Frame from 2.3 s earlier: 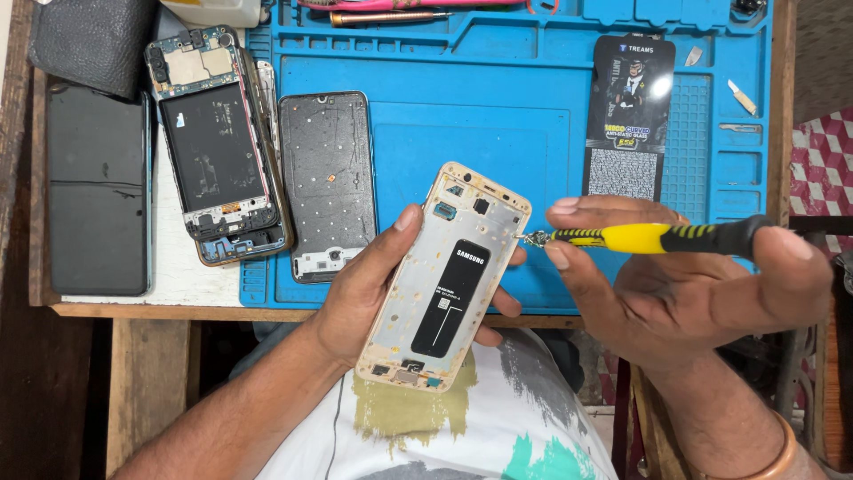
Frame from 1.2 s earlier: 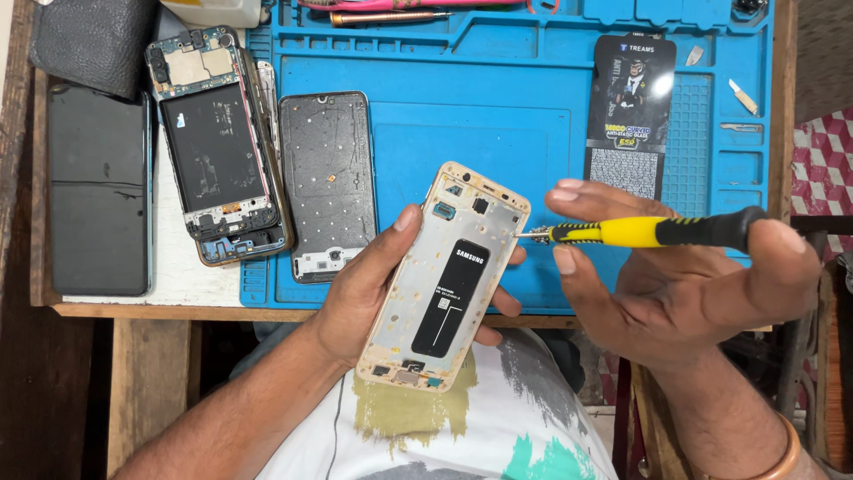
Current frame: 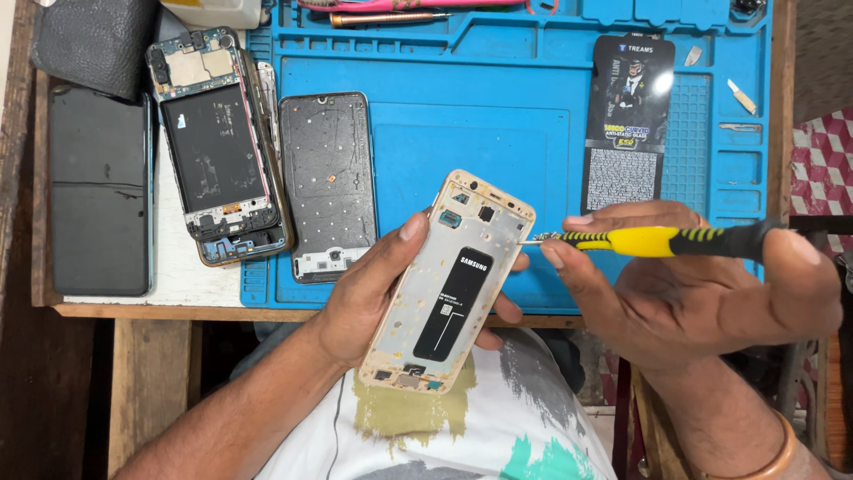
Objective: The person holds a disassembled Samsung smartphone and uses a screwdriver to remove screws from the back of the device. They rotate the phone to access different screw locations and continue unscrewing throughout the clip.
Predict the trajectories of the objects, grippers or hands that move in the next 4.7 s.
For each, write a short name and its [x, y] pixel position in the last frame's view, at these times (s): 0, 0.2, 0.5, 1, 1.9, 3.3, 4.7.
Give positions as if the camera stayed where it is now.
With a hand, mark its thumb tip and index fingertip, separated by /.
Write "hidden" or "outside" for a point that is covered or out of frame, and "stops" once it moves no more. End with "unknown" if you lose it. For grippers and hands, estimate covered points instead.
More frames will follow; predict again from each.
yellow and black screwdriver: [648, 241] [691, 215] [732, 181] [686, 202] [652, 212] [625, 238] [623, 243]
left hand: [411, 215]/[500, 224] [405, 212]/[502, 225] [399, 210]/[499, 221] [406, 213]/[489, 209] stops
right hand: [566, 239]/[723, 227] [600, 233]/[772, 180] [638, 211]/[831, 183] [605, 218]/[788, 163] [577, 229]/[744, 184] [555, 240]/[700, 217] [558, 237]/[702, 242]

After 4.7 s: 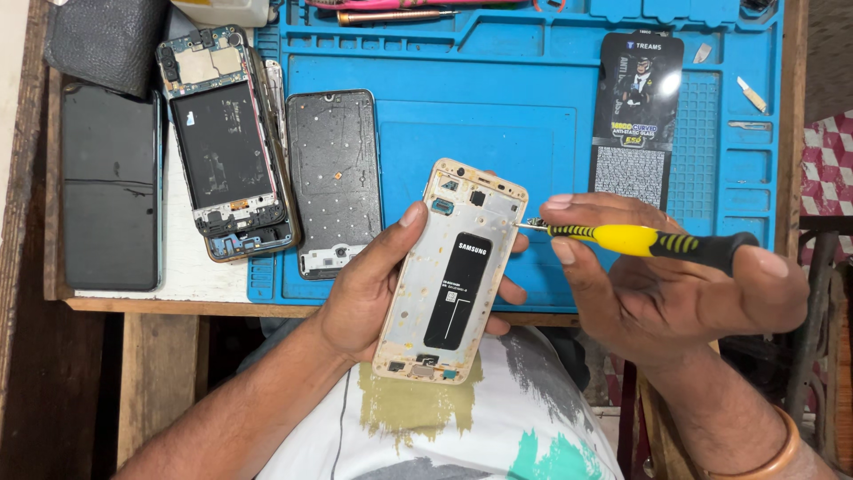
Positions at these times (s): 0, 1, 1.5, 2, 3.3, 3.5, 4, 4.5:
gold disassembled Samsung phone: [450, 271] [457, 291] [457, 292] [457, 289] [456, 290] [456, 290] [467, 282] [472, 269]
yellow and black screwdriver: [629, 240] [745, 191] [728, 210] [723, 216] [704, 228] [699, 238] [706, 230] [711, 207]
left hand: [410, 206]/[498, 209] [417, 222]/[504, 217] [420, 222]/[507, 221] [422, 218]/[507, 219] [423, 220]/[506, 223] [423, 220]/[506, 221] [433, 211]/[516, 217] [436, 202]/[519, 201]
right hand: [563, 234]/[710, 239] [646, 213]/[705, 179] [629, 219]/[647, 195] [627, 225]/[643, 199] [620, 232]/[662, 185] [610, 232]/[774, 197] [607, 217]/[664, 198] [616, 207]/[648, 186]

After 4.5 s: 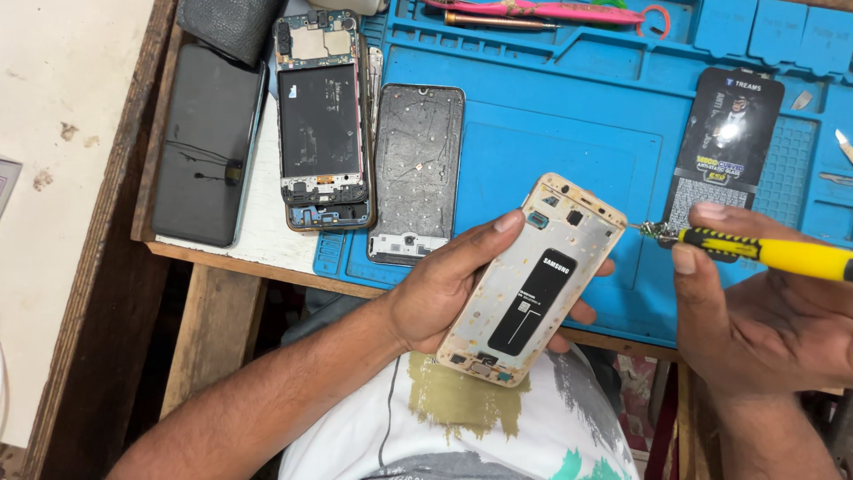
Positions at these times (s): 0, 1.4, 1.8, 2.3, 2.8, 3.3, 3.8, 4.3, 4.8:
gold disassembled Samsung phone: [532, 280] [514, 241] stops
yellow and black screwdriver: [797, 257] [690, 267] [689, 266] [672, 283] [670, 289] [668, 288] [663, 286] [660, 281] [655, 287]
left hand: [509, 209]/[588, 221] [469, 176]/[562, 180] [470, 176]/[564, 180] [471, 178]/[559, 177] [477, 181]/[568, 187] stops
right hand: [690, 242]/[729, 226] [630, 279]/[703, 230] [630, 270]/[766, 239] [606, 279]/[717, 274] [595, 281]/[742, 288] [597, 284]/[723, 288] [597, 284]/[722, 289] [595, 281]/[741, 278] [583, 287]/[728, 287]

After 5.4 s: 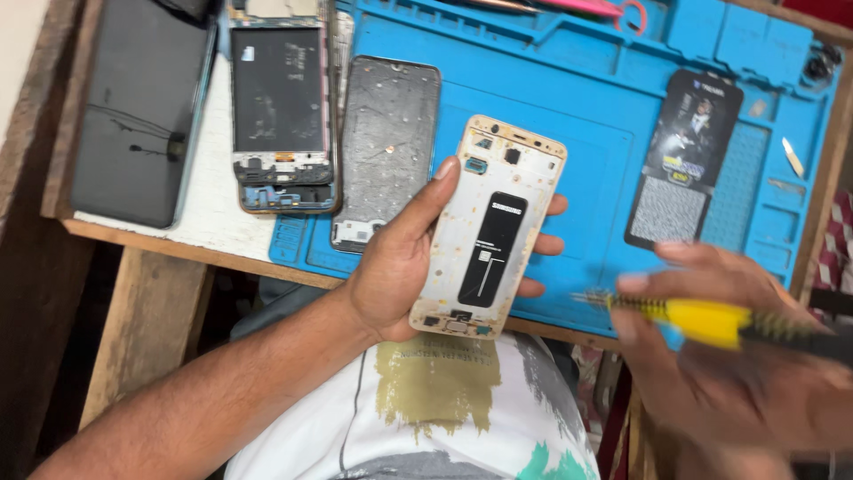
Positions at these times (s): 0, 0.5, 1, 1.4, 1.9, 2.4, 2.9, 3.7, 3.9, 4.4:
gold disassembled Samsung phone: [489, 227] [488, 212] [497, 188] [511, 176] [519, 155] [503, 169] [507, 200] [523, 200] stops
yellow and black screwdriver: [709, 321] [687, 258] [672, 216] [663, 191] [676, 173] [683, 173] [718, 243] [705, 265] stops
left hand: [440, 162]/[538, 169] [460, 162]/[531, 164] [486, 148]/[530, 142] [496, 136]/[548, 132] [477, 100]/[573, 104] [455, 119]/[546, 126] [456, 147]/[551, 192] [468, 151]/[561, 184] stops
right hand: [638, 293]/[781, 273] [531, 226]/[552, 170] unknown

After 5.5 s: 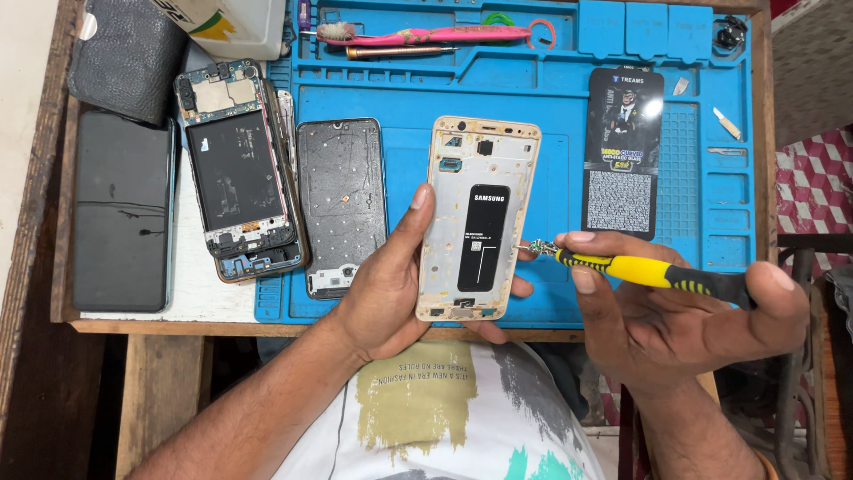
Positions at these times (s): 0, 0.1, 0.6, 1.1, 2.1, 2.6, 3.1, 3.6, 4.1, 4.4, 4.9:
gold disassembled Samsung phone: [478, 219] [480, 219] [479, 221] [476, 220] [473, 217] [475, 219] [480, 221] [486, 220] [490, 210] [487, 206] [495, 225]
yellow and black screwdriver: [640, 271] [638, 271] [627, 272] [619, 272] [613, 275] [623, 279] [630, 271] [655, 264] [662, 266] [661, 264] [620, 242]
left hand: [417, 191]/[507, 196] [417, 192]/[506, 198] [417, 193]/[508, 202] [415, 192]/[506, 202] [412, 190]/[505, 205] [413, 190]/[505, 204] [419, 192]/[511, 208] [424, 193]/[513, 201] [422, 181]/[522, 197] [421, 178]/[522, 188] [441, 188]/[536, 221]
right hand: [586, 262]/[698, 258] [584, 263]/[692, 261] [575, 260]/[674, 260] [559, 266]/[685, 260] [552, 264]/[664, 260] [553, 269]/[684, 267] [565, 258]/[684, 256] [590, 257]/[730, 250] [608, 270]/[688, 249] [608, 272]/[720, 254] [571, 239]/[714, 224]

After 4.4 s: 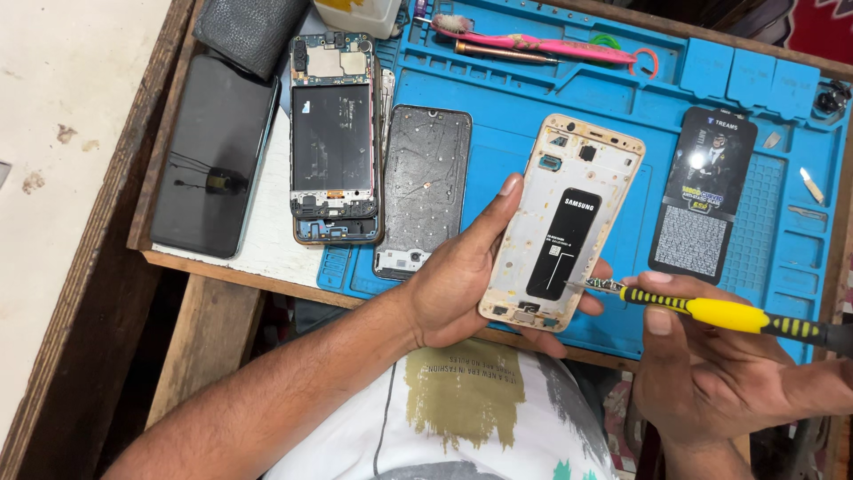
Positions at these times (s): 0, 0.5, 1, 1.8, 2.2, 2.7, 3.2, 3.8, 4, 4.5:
gold disassembled Samsung phone: [561, 223] [567, 242] [571, 244] [572, 244] [571, 243] [571, 246] [574, 249] [574, 240] stops
yellow and black screwdriver: [728, 315] [710, 284] [687, 299] [682, 297] [666, 305] [668, 308] [666, 329] [668, 328] [653, 338] [635, 349]
left hand: [505, 182]/[596, 212] [526, 196]/[605, 247] [531, 199]/[602, 246] [534, 199]/[601, 247] [532, 199]/[596, 245] [536, 201]/[603, 260] [534, 204]/[599, 256] [525, 196]/[601, 248] stops
right hand: [665, 312]/[797, 317] [648, 272]/[829, 285] [627, 276]/[798, 316] [621, 271]/[793, 312] [599, 283]/[765, 321] [587, 287]/[769, 333] [574, 299]/[608, 273] [582, 311]/[610, 274] [581, 311]/[605, 283] [564, 292]/[580, 279]

